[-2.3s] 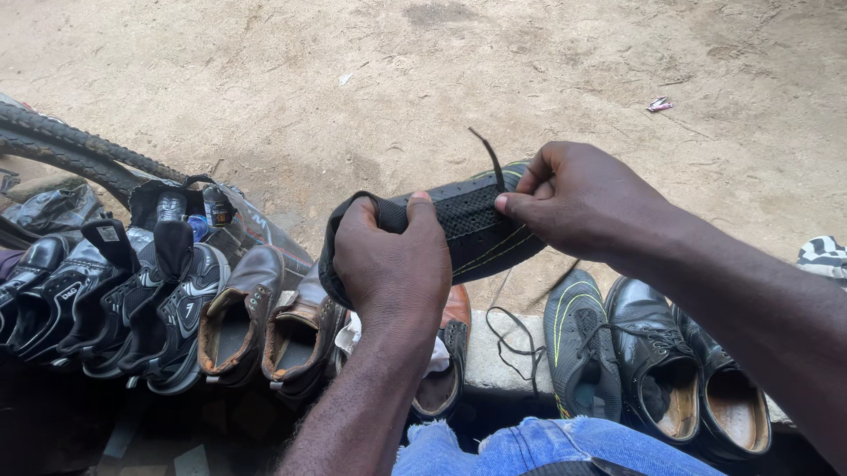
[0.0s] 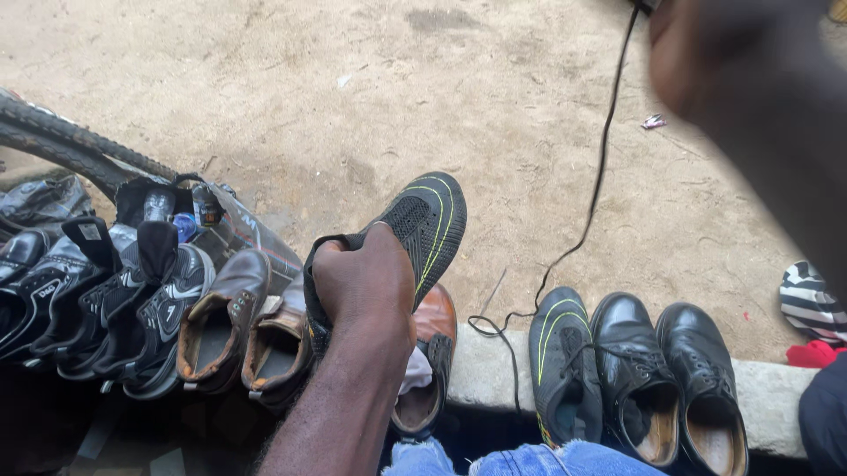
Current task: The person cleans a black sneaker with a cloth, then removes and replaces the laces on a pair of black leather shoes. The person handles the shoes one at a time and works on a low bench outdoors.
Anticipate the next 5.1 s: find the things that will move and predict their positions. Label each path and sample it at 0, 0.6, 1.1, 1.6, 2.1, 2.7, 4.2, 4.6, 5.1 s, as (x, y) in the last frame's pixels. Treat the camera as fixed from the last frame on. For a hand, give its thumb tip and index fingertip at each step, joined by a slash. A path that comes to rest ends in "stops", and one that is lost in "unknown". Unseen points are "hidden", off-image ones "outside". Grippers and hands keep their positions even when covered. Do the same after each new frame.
black sneaker with neon stripes: (413, 238) (421, 239) (431, 227) (486, 282) (489, 307) (505, 305) (471, 303) (516, 392) (472, 446)
black sneaker lace: (582, 238) (503, 330) (499, 326) hidden hidden hidden hidden hidden (538, 409)
white cleaning cloth: (416, 370) (416, 370) (416, 370) (416, 370) (416, 370) (416, 370) (416, 370) (416, 370) (441, 356)
left hand: (379, 232)/(368, 244) (381, 226)/(370, 243) (403, 244)/(386, 245) (462, 306)/(458, 296) (467, 331)/(463, 327) (497, 321)/(489, 332) (464, 317)/(463, 336) (474, 377)/(465, 400) (436, 416)/(420, 448)
right hand: outside (521, 278)/(522, 304) (509, 339)/(499, 336) (540, 375)/(532, 373) (566, 358)/(553, 355) (559, 340)/(555, 341) (541, 343)/(541, 348) (462, 335)/(463, 315) (452, 343)/(461, 351)

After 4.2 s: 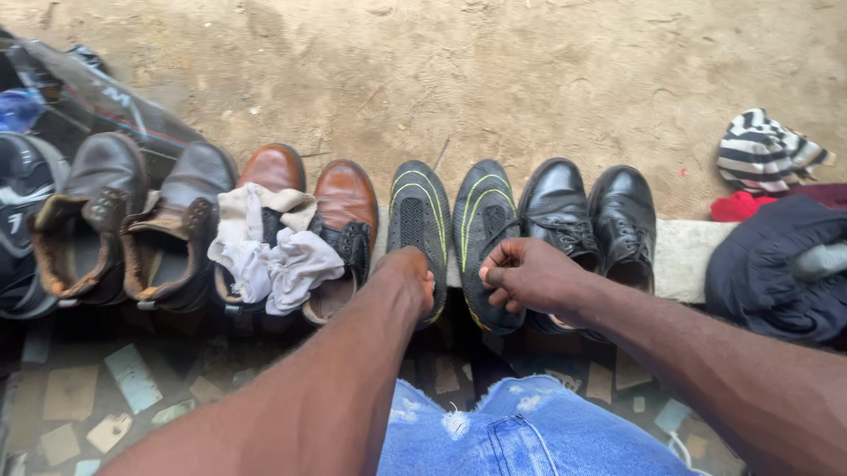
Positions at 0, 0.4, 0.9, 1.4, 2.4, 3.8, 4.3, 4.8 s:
black sneaker with neon stripes: (418, 227) (456, 323) (407, 378) (388, 278) (478, 239) (418, 268) (467, 252) (447, 301)
white cleaning cloth: (269, 251) (269, 251) (383, 268) (454, 242) (491, 99) (514, 117) (574, 118) (530, 110)
left hand: (410, 244)/(411, 263) (411, 311)/(405, 331) (367, 354)/(358, 379) (350, 259)/(385, 256) (407, 200)/(452, 200) (336, 280)/(330, 295) (434, 273)/(394, 291) (388, 270)/(440, 275)
right hand: (485, 272)/(486, 276) (398, 268)/(402, 245) (393, 274)/(405, 280) (532, 109)/(465, 152) (490, 125)/(527, 109) (476, 148)/(522, 90) (520, 142)/(569, 102) (490, 147)/(523, 115)

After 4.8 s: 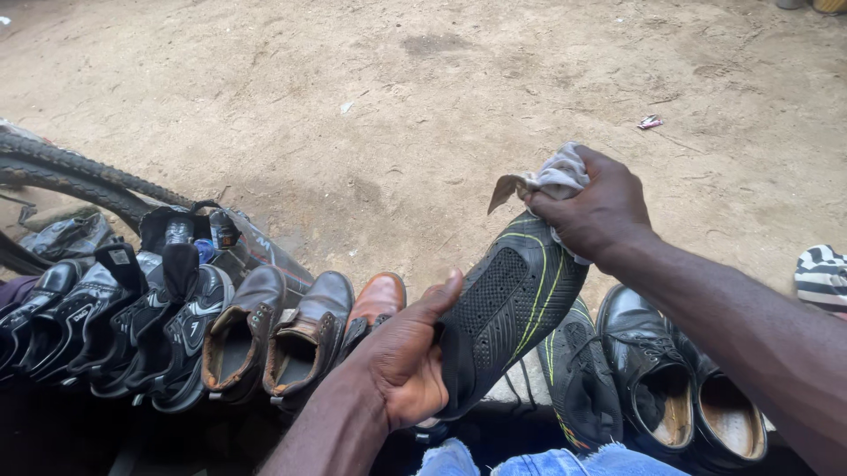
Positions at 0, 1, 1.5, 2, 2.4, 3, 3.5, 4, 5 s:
black sneaker with neon stripes: (503, 301) (443, 299) (444, 292) (426, 309) (444, 296) (362, 310) (370, 312) (381, 355) (456, 283)
white cleaning cloth: (556, 177) (454, 208) (461, 208) (419, 250) (453, 200) (412, 227) (391, 244) (339, 292) (479, 196)
left hand: (460, 270)/(496, 287) (367, 233)/(452, 237) (385, 234)/(459, 232) (365, 237)/(447, 242) (382, 248)/(423, 264) (480, 277)/(457, 317) (463, 359)/(450, 376) (454, 396)/(460, 394) (418, 259)/(452, 237)
right hand: (529, 199)/(551, 181) (437, 228)/(451, 223) (455, 216)/(481, 210) (428, 278)/(421, 254) (447, 213)/(440, 199) (420, 258)/(411, 247) (382, 272)/(393, 248) (334, 321)/(332, 297) (458, 210)/(467, 202)

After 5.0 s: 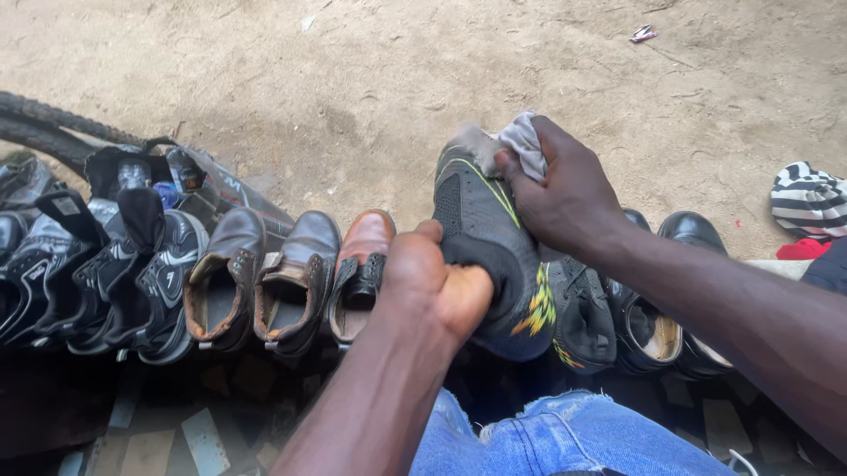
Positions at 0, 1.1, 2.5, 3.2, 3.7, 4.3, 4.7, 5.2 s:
black sneaker with neon stripes: (487, 245) (453, 221) (495, 246) (432, 243) (444, 238) (452, 235) (476, 265) (494, 271)
white cleaning cloth: (516, 145) (547, 228) (520, 259) (473, 238) (483, 214) (490, 199) (531, 207) (563, 238)
left hand: (442, 220)/(479, 194) (550, 236)/(507, 272) (485, 202)/(447, 229) (386, 190)/(389, 222) (413, 207)/(445, 214) (415, 225)/(439, 230) (434, 249)/(448, 247) (498, 277)/(499, 285)
right hand: (494, 164)/(500, 153) (534, 287)/(537, 220) (496, 278)/(488, 219) (518, 283)/(481, 213) (515, 252)/(490, 202) (492, 255)/(455, 206) (554, 241)/(518, 201) (569, 244)/(561, 235)

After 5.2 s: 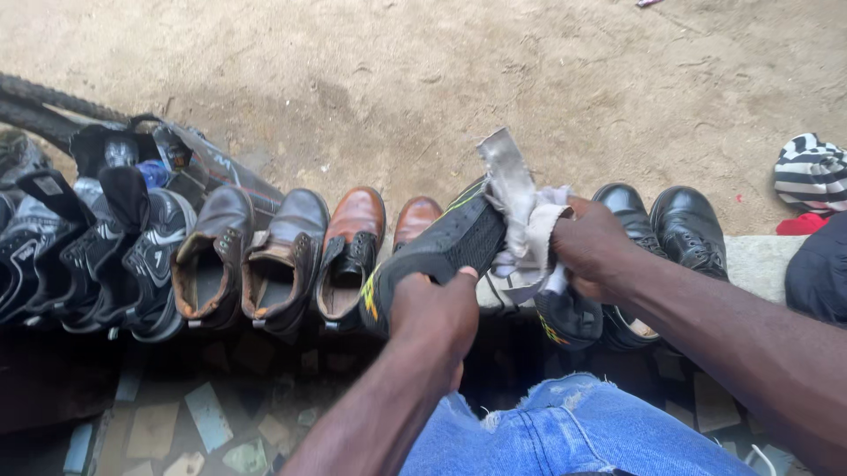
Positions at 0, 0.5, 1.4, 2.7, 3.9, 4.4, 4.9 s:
black sneaker with neon stripes: (443, 251) (457, 222) (473, 312) hidden hidden hidden hidden
left hand: (452, 257)/(458, 265) (443, 244)/(453, 238) (290, 252)/(337, 249) outside outside outside/(38, 249) (33, 213)/(80, 241)
right hand: (532, 224)/(526, 215) (525, 234)/(517, 214) (442, 185)/(441, 228) outside outside outside outside/(2, 263)

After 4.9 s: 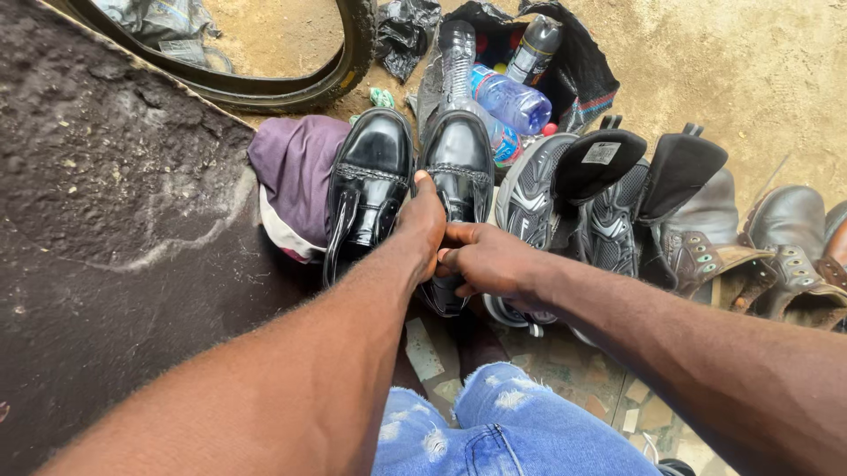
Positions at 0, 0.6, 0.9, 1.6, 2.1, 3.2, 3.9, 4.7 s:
shiny black leather shoe: (368, 192) (368, 192) (368, 192) (368, 192) (368, 192) (368, 192) (364, 190) (320, 268)
black leather-shoe lace: hidden hidden hidden (470, 254) (425, 419) (437, 309) (505, 282) hidden
left hand: (418, 173)/(427, 207) (409, 185)/(427, 205) (419, 196)/(423, 210) (462, 220)/(468, 257) (433, 293)/(455, 324) (366, 323)/(361, 323) (334, 206)/(338, 245) (274, 231)/(305, 224)
right hand: (439, 258)/(421, 250) (448, 249)/(425, 229) (447, 251)/(426, 228) (458, 225)/(443, 237) (493, 209)/(488, 237) (510, 170)/(482, 196) (471, 219)/(476, 226) (421, 314)/(386, 245)

